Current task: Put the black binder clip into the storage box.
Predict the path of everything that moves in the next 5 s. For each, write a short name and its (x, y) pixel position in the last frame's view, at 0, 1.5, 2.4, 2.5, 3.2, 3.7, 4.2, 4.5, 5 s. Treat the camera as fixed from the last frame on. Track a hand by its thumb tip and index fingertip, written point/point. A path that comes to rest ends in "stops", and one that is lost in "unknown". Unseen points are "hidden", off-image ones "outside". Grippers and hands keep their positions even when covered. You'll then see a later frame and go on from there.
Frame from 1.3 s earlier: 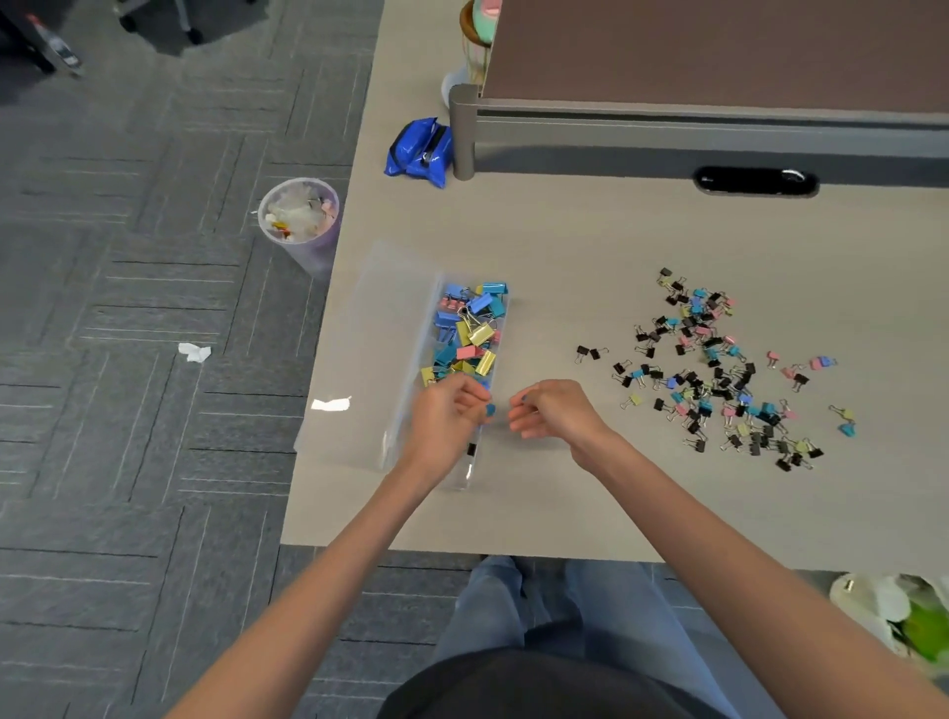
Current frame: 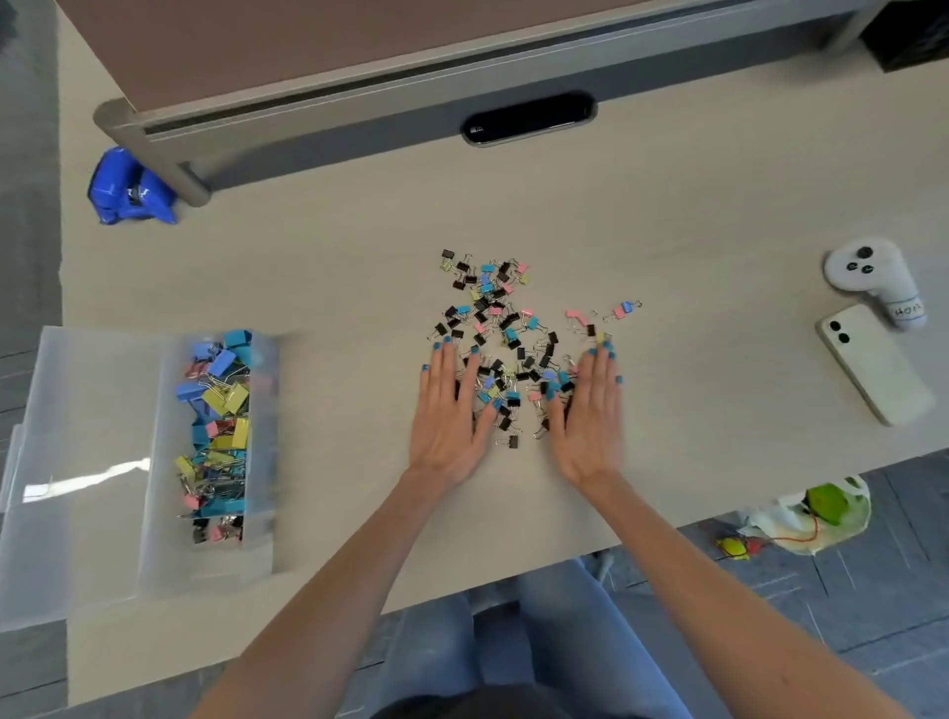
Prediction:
pile of small binder clips: (512, 356) (526, 332) (524, 328) (524, 331) (515, 347) stops
handful of mostly black binder clips: hidden hidden hidden hidden (487, 343) (483, 336) (428, 354) (332, 392) (151, 526)
handful of blue and black binder clips: hidden (562, 347) (565, 328) (567, 327) (580, 333) (583, 320) (531, 328) (426, 348) (232, 442)
left hand: (491, 398)/(470, 348) (526, 363)/(520, 329) (522, 348)/(513, 320) (514, 347)/(507, 320) (502, 333)/(489, 326) (494, 292)/(474, 325) (436, 322)/(437, 332) (347, 352)/(362, 360) (167, 488)/(192, 488)
right hand: (560, 388)/(596, 351) (543, 366)/(552, 307) (556, 337)/(553, 327) (559, 337)/(555, 327) (564, 326)/(565, 318) (561, 323)/(560, 307) (511, 332)/(515, 314) (412, 353)/(405, 338) (226, 445)/(206, 438)

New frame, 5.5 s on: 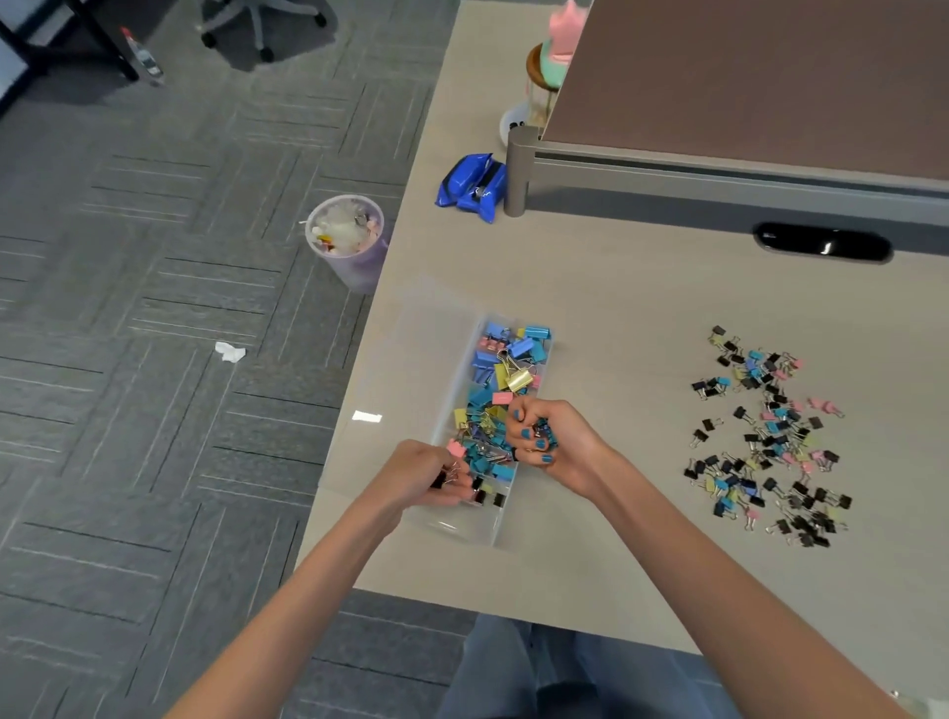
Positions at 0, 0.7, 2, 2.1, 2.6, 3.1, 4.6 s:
handful of mostly black binder clips: (442, 477) (465, 489) hidden hidden hidden hidden hidden
handful of blue and black binder clips: (540, 433) (507, 463) (442, 483) (442, 484) (479, 492) (479, 492) hidden
teal binder clip: hidden hidden hidden hidden (501, 473) (502, 474) (519, 445)
left hand: (452, 465)/(464, 475) (425, 464)/(449, 476) (391, 470)/(417, 480) (393, 469)/(418, 477) (449, 478)/(455, 464) (466, 485)/(466, 470) (477, 475)/(488, 458)
right hand: (522, 431)/(523, 419) (499, 454)/(491, 449) (462, 494)/(438, 483) (464, 491)/(440, 479) (514, 455)/(499, 451) (501, 485)/(498, 463) (511, 448)/(507, 441)

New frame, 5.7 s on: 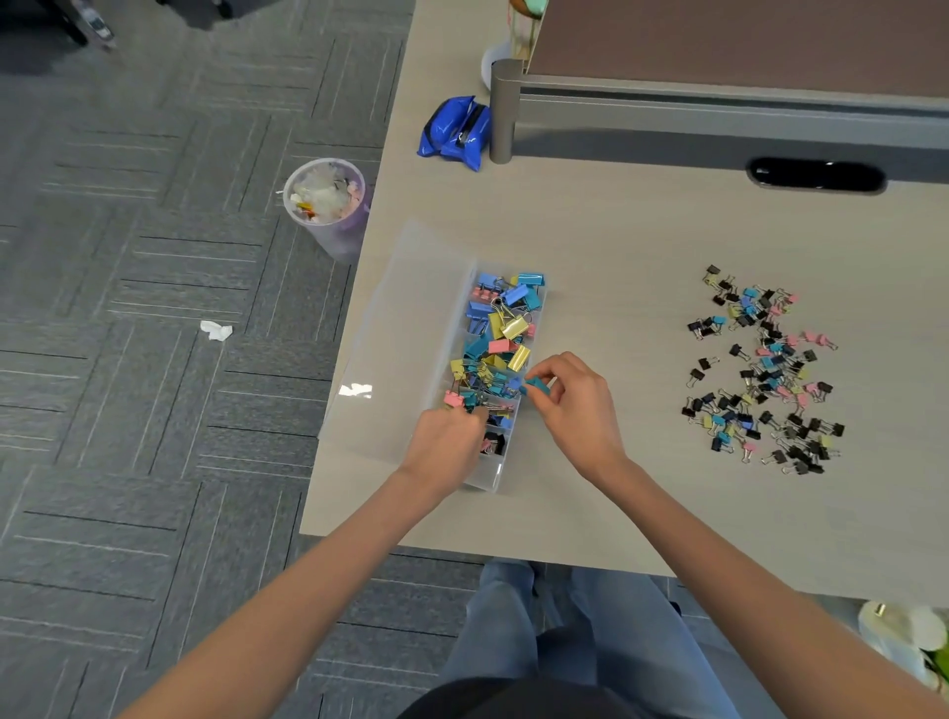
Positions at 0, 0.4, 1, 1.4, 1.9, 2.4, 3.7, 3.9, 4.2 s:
pile of small binder clips: (765, 374) (765, 374) (765, 374) (765, 374) (765, 374) (765, 374) (767, 367) (774, 359) (777, 356)
teal binder clip: (537, 385) (531, 387) (499, 413) (499, 414) (490, 413) hidden hidden hidden hidden
left hand: (464, 451)/(461, 440) (482, 420)/(480, 416) (444, 426)/(449, 420) (448, 422)/(454, 417) (456, 415)/(457, 413) (582, 383)/(580, 386) (770, 435)/(755, 371) (779, 400)/(760, 331) (771, 387)/(768, 315)
right hand: (529, 386)/(530, 379) (523, 390)/(523, 384) (491, 414)/(491, 402) (499, 422)/(498, 413) (506, 413)/(502, 414) (609, 388)/(609, 388) (782, 442)/(793, 375) (785, 405)/(800, 339) (798, 385)/(811, 310)

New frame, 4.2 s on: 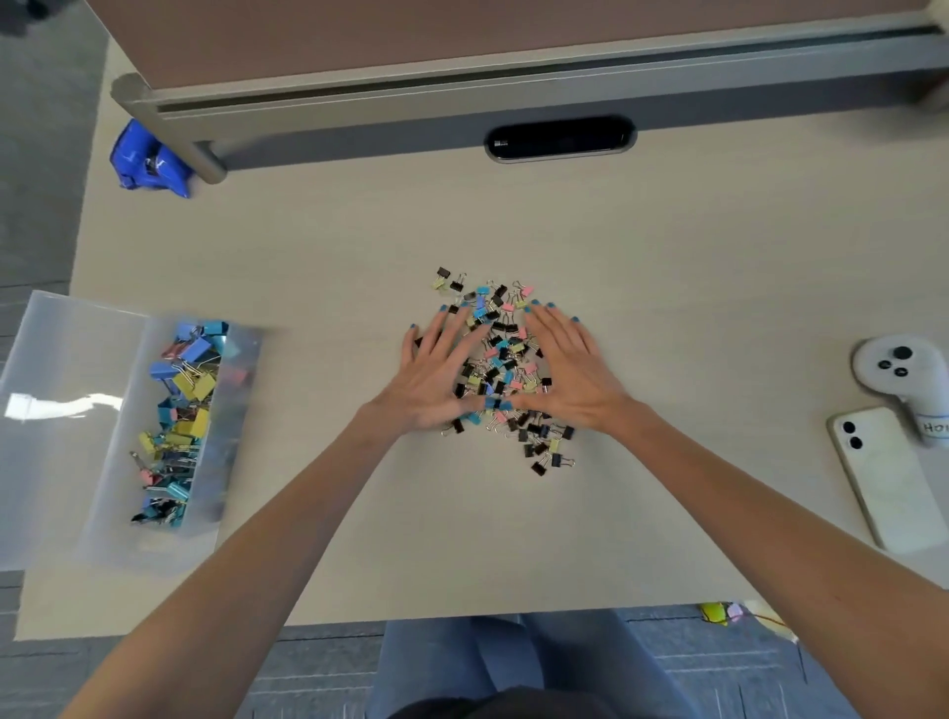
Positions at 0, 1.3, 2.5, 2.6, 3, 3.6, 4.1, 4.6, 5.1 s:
bunch of black and blue binder clips: hidden (455, 359) (177, 457) (138, 476) (55, 527) (35, 536) (34, 541) (109, 522) (146, 521)
bunch of mixed binder clips: hidden (519, 356) (245, 435) (206, 457) (140, 509) (128, 513) (137, 512) (169, 522) (169, 522)
left hand: (492, 400)/(486, 320) (458, 375)/(469, 358) (197, 467)/(186, 453) (153, 489)/(147, 470) (70, 541)/(61, 525) (57, 546)/(40, 534) (55, 550)/(38, 539) (112, 535)/(115, 519) (142, 551)/(140, 535)
right hand: (501, 400)/(527, 308) (520, 370)/(515, 354) (241, 446)/(227, 435) (201, 471)/(188, 457) (134, 526)/(126, 511) (155, 522)/(121, 512) (162, 531)/(127, 514) (158, 511)/(143, 507) (176, 514)/(152, 510)

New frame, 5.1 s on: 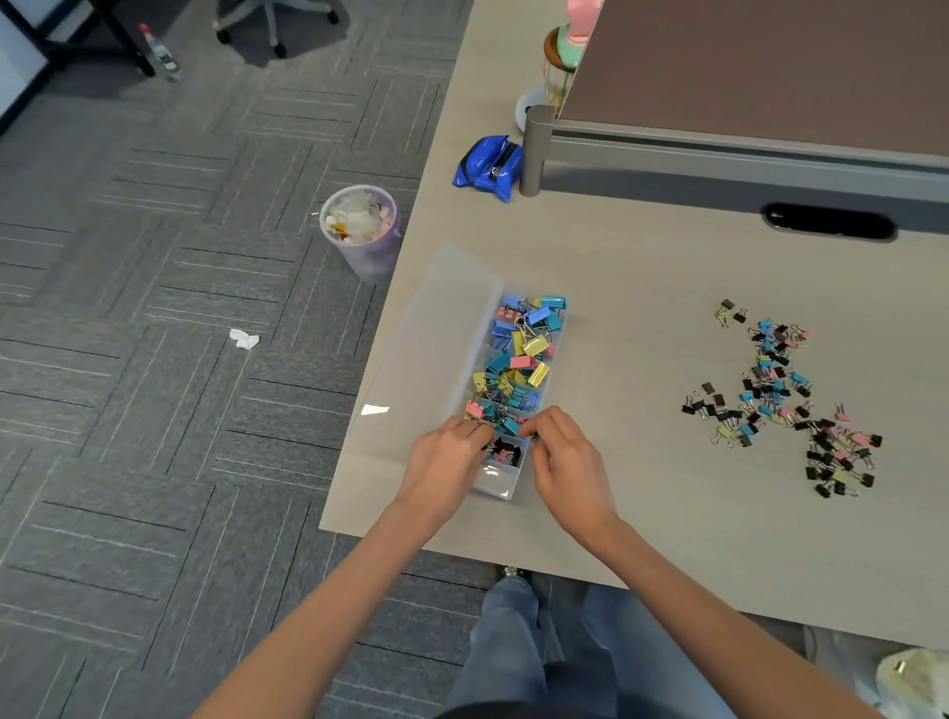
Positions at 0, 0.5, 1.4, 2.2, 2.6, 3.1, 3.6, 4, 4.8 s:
small bunch of black and teal binder clips: hidden hidden hidden hidden hidden hidden (871, 384) (863, 370) (725, 357)
small bunch of black binder clips: hidden hidden hidden hidden hidden (815, 409) (842, 410) (842, 401) (706, 373)
left hand: (477, 471)/(490, 455) (495, 438)/(502, 426) (738, 429)/(753, 426) (791, 442)/(794, 387) (792, 413)/(811, 373) (788, 403)/(794, 386) (790, 412)/(796, 401) (778, 403)/(789, 393) (650, 389)/(667, 378)
right hand: (543, 441)/(525, 432) (562, 437)/(540, 426) (825, 452)/(817, 442) (815, 458)/(865, 398) (811, 439)/(833, 402) (816, 422)/(825, 395) (833, 420)/(843, 404) (830, 411)/(840, 395) (702, 380)/(707, 368)

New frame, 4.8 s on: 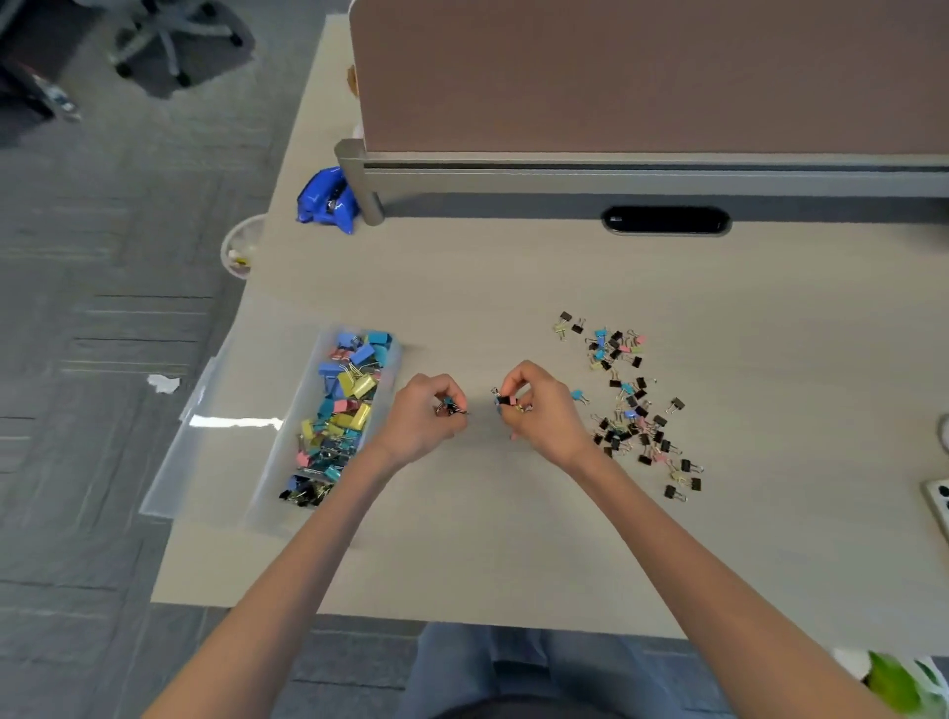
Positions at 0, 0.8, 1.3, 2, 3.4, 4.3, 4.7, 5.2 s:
small bunch of black and teal binder clips: (448, 406) (295, 510) (314, 514) (306, 521) stops
small bunch of black binder clips: (509, 400) (371, 461) (370, 472) (341, 484) (298, 491) (317, 493) stops
left hand: (457, 422)/(464, 413) (288, 529)/(293, 522) (298, 523)/(306, 525) (285, 524)/(299, 508) (240, 510)/(249, 507) (515, 433)/(528, 434) (567, 387)/(580, 373) (600, 354)/(581, 304)
right hand: (508, 407)/(506, 397) (357, 474)/(348, 464) (354, 485)/(348, 474) (322, 501)/(315, 488) (315, 503)/(290, 502) (579, 443)/(569, 433) (651, 389)/(640, 379) (623, 371)/(626, 321)

